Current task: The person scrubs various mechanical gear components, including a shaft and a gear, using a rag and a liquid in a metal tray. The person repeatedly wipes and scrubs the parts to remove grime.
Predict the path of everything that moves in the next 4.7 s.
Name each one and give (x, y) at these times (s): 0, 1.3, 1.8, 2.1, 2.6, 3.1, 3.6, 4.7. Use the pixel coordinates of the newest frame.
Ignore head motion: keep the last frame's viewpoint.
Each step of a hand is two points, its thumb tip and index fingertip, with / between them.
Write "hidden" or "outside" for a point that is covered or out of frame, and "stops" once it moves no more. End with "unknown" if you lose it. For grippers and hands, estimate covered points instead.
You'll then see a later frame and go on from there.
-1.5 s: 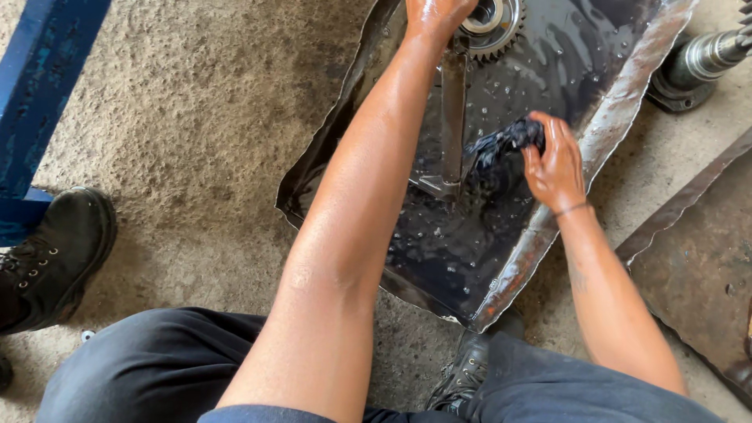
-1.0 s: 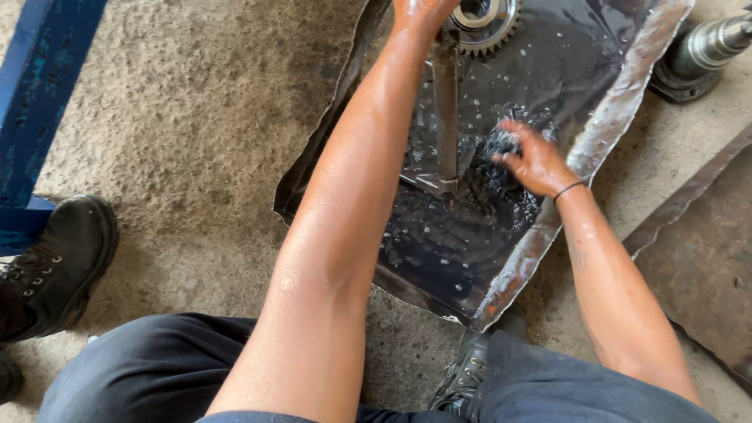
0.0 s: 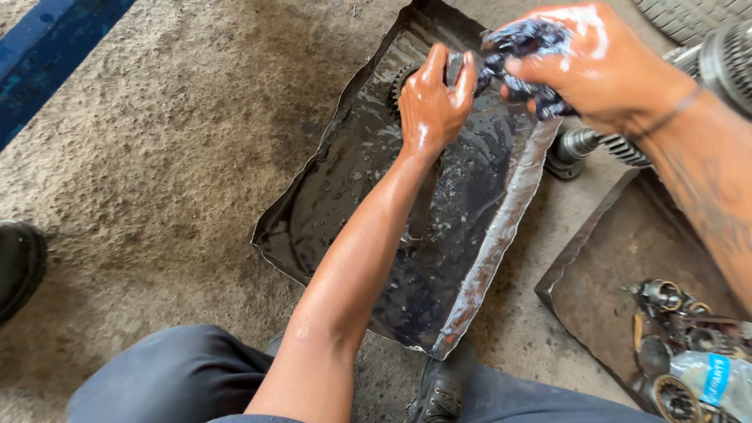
dark blue rag: (525, 56) (498, 93) (490, 92) (485, 92) (491, 132) (416, 186) (428, 185) (417, 191)
metal shaft with shift fork: (430, 170) (446, 175) (423, 132) (444, 134) (449, 134) (446, 142) (458, 143) (457, 143)
left hand: (469, 57)/(449, 71) (510, 125)/(505, 123) (501, 100)/(493, 69) (475, 96)/(471, 94) (480, 63)/(464, 100) (468, 83)/(459, 100) (480, 110)/(487, 118) (476, 114)/(482, 121)
right hand: (512, 69)/(501, 43) (480, 96)/(494, 84) unknown

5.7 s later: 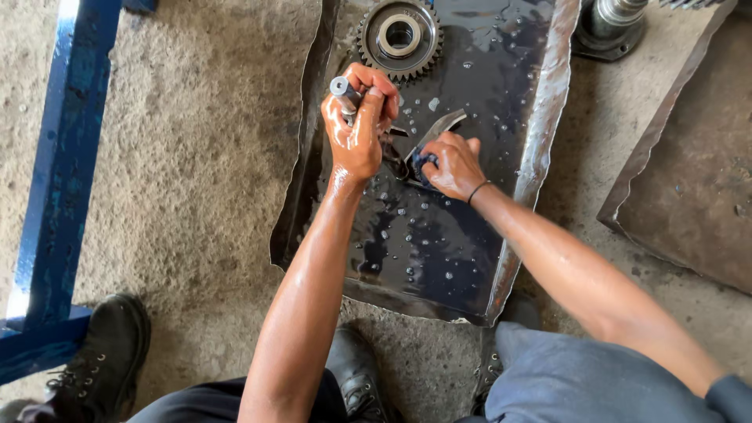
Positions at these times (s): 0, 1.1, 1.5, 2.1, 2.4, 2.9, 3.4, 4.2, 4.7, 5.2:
dark blue rag: (424, 166) (430, 170) (422, 166) (408, 155) (417, 162) (455, 178) (415, 155) (432, 160) (495, 147) (467, 161)
metal shaft with shift fork: (382, 135) (373, 139) (370, 137) (365, 132) (366, 136) (366, 135) (375, 137) (374, 142) (365, 140) (357, 135)
left hand: (377, 85)/(384, 93) (374, 82)/(383, 89) (367, 83)/(377, 91) (342, 72)/(354, 73) (331, 79)/(343, 75) (329, 78)/(338, 75) (363, 83)/(374, 83) (355, 87)/(367, 88) (332, 83)/(343, 83) (322, 84)/(333, 84)
right hand: (429, 167)/(426, 159) (440, 176)/(433, 176) (438, 174)/(438, 175) (406, 181)/(414, 156) (413, 200)/(414, 178) (454, 183)/(469, 158) (422, 165)/(412, 142) (440, 186)/(424, 169) (507, 152)/(503, 128) (461, 157)/(487, 127)

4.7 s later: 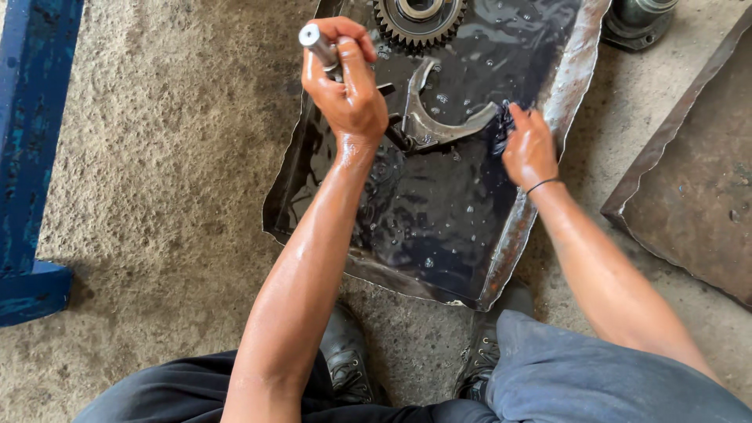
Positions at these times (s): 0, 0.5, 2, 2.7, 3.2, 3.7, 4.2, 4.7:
dark blue rag: (503, 127) (474, 138) (425, 103) (498, 106) (525, 82) (451, 105) (453, 116) (490, 91)
metal shaft with shift fork: (376, 103) (367, 97) (399, 100) (386, 104) (394, 111) (399, 113) (413, 121) (408, 109)
left hand: (345, 33)/(357, 34) (332, 33)/(345, 34) (400, 53)/(410, 59) (374, 50)/(383, 55) (385, 63)/(393, 68) (391, 64)/(399, 71) (413, 86)/(421, 91) (399, 64)/(407, 66)
right hand: (515, 133)/(513, 108) (468, 134)/(499, 104) (424, 106)/(431, 99) (513, 107)/(508, 93) (536, 69)/(543, 58) (437, 125)/(435, 111) (450, 92)/(470, 104) (509, 66)/(519, 78)

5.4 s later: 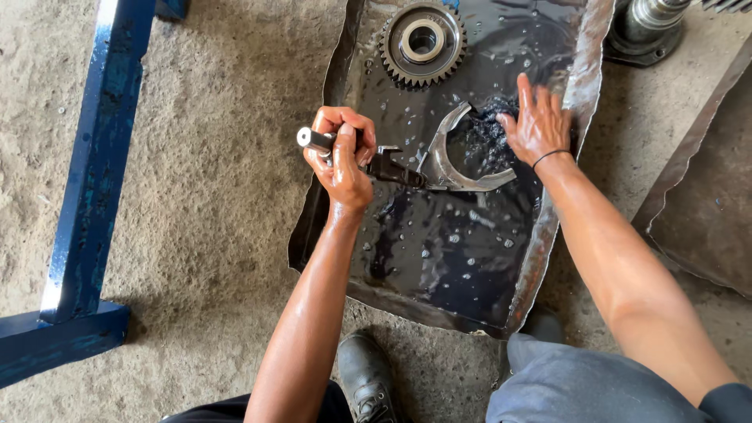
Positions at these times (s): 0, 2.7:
dark blue rag: (498, 120) (437, 59)
metal shaft with shift fork: (374, 163) (411, 135)
left hand: (348, 124)/(355, 127) (451, 77)/(422, 22)
right hand: (499, 118)/(517, 83) (447, 55)/(465, 39)

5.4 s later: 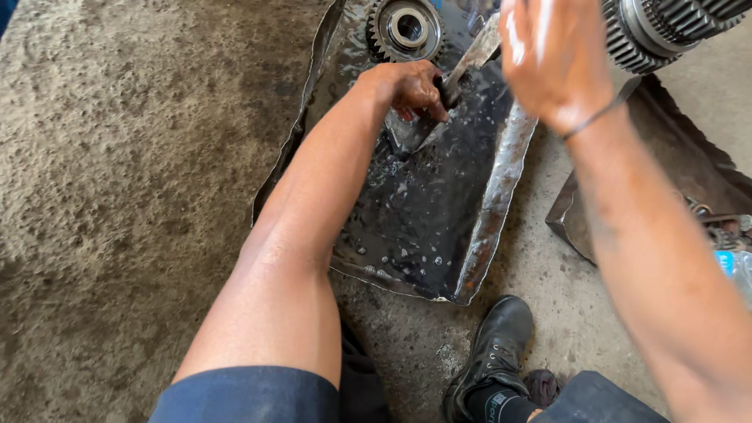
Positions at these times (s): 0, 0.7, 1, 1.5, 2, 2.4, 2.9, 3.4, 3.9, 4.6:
dark blue rag: hidden (445, 197) (443, 198) (444, 200) (440, 197) (436, 114) (437, 115) (436, 106) (443, 106) (447, 104)
metal shaft with shift fork: (451, 85) (463, 90) (449, 97) (420, 89) (404, 144) (399, 161) (404, 163) stops
left hand: (444, 119)/(438, 75) (476, 122)/(451, 91) (477, 101)/(453, 79) (421, 106)/(425, 55) (417, 158)/(411, 110) (414, 150)/(404, 119) (417, 153)/(409, 121) stops
right hand: (510, 6)/(511, 15) (440, 203)/(455, 184) (435, 210)/(451, 184) (436, 211)/(451, 185) (439, 196)/(440, 184) (433, 115)/(433, 107) (431, 119)/(434, 112) (433, 111)/(438, 107) (434, 111)/(438, 103) (438, 106)/(441, 100)

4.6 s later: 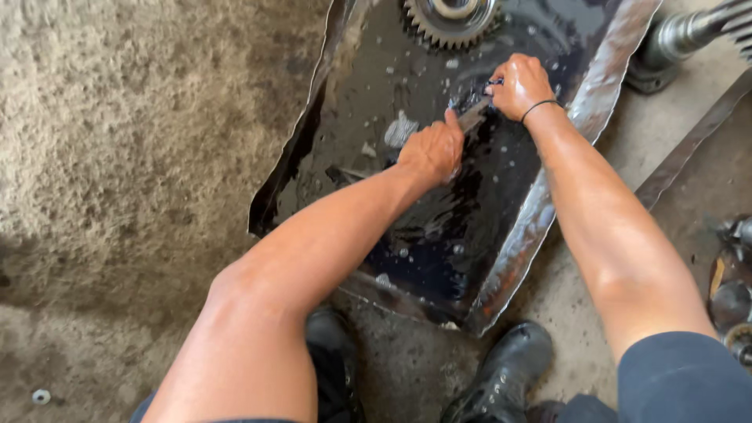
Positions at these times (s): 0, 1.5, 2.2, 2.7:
dark blue rag: (495, 85) (481, 95) (491, 125) (502, 164)
metal shaft with shift fork: (432, 153) (429, 155) (427, 145) (418, 137)
left hand: (445, 144)/(442, 107) (446, 146)/(443, 107) (454, 147)/(437, 102) (484, 102)/(470, 116)
right hand: (483, 86)/(489, 79) (476, 100)/(479, 92) (481, 115)/(483, 107) (514, 143)/(506, 134)

